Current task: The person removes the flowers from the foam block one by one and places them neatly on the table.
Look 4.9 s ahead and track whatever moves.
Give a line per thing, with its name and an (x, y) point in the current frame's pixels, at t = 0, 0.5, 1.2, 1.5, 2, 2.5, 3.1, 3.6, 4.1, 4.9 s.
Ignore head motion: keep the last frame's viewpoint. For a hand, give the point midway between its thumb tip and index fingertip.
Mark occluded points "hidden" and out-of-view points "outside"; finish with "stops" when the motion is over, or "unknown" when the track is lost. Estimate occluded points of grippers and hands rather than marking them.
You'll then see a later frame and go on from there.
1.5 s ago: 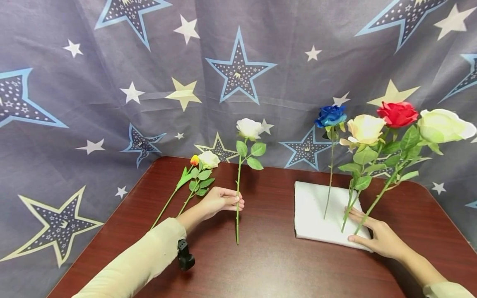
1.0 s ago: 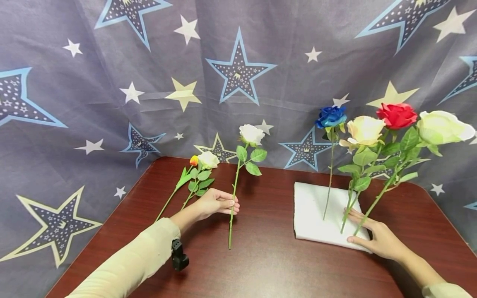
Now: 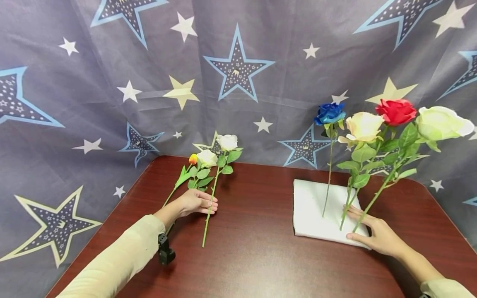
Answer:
white rose: (215, 180) (210, 185) (205, 186) stops
left hand: (210, 202) (201, 207) (193, 206) (194, 206) (200, 197) (254, 187) (321, 195) (343, 198) (342, 198) (339, 202)

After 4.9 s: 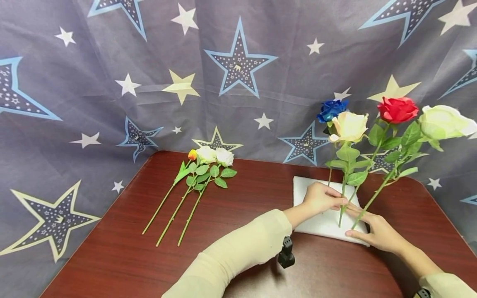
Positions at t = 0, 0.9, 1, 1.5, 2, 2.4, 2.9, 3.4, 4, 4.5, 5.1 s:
peach rose: (346, 171) (360, 166) (361, 167) (333, 164) (307, 165) (292, 170) (276, 177) (262, 178) (244, 188) (230, 189) (231, 189)
left hand: (340, 199) (350, 192) (348, 193) (325, 190) (298, 189) (284, 195) (268, 199) (254, 199) (236, 203) (222, 203) (224, 201)

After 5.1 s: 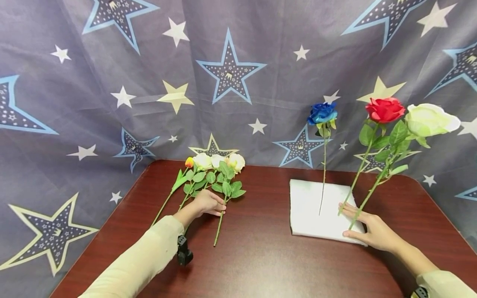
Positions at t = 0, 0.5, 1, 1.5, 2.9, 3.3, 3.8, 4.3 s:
blue rose: (325, 154) (325, 154) (325, 154) (325, 154) (321, 157) (329, 160) (324, 161) (314, 160)
left hand: (221, 206) (220, 199) (242, 186) (280, 180) (323, 183) (324, 184) (323, 180) (317, 177)

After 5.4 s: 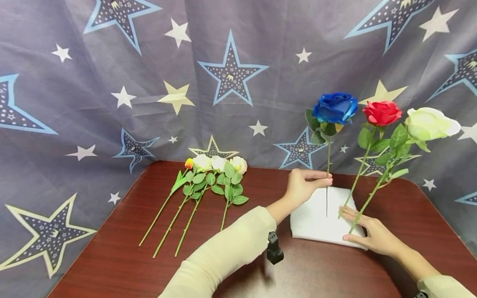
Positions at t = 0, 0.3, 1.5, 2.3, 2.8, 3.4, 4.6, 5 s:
blue rose: (329, 151) (322, 153) (272, 190) (252, 202) (249, 195) stops
left hand: (324, 178) (316, 179) (268, 207) (248, 215) (246, 206) (242, 208) (290, 187) (321, 181)

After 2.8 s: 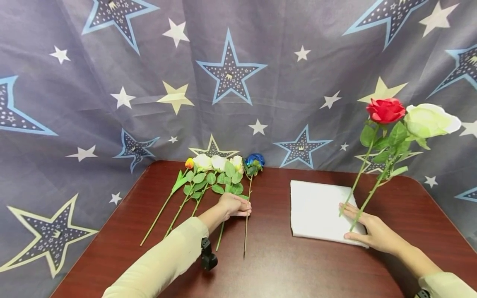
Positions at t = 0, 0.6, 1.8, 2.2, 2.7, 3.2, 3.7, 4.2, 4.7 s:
red rose: (368, 152) (368, 152) (368, 152) (368, 152) (368, 152) (350, 152) (348, 154) (343, 154) (341, 151)
left hand: (246, 205) (242, 207) (290, 185) (321, 179) (348, 183) (345, 180) (342, 179) (339, 176) (338, 170)

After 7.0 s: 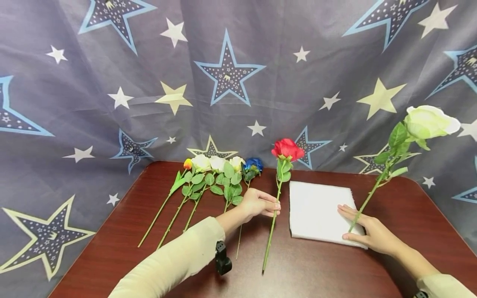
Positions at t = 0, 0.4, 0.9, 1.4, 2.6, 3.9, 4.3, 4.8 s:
red rose: (278, 196) (275, 201) (268, 200) (268, 197) (264, 201) stops
left hand: (275, 205) (272, 209) (266, 207) (265, 201) (260, 200) (357, 191) (372, 196) (365, 198)

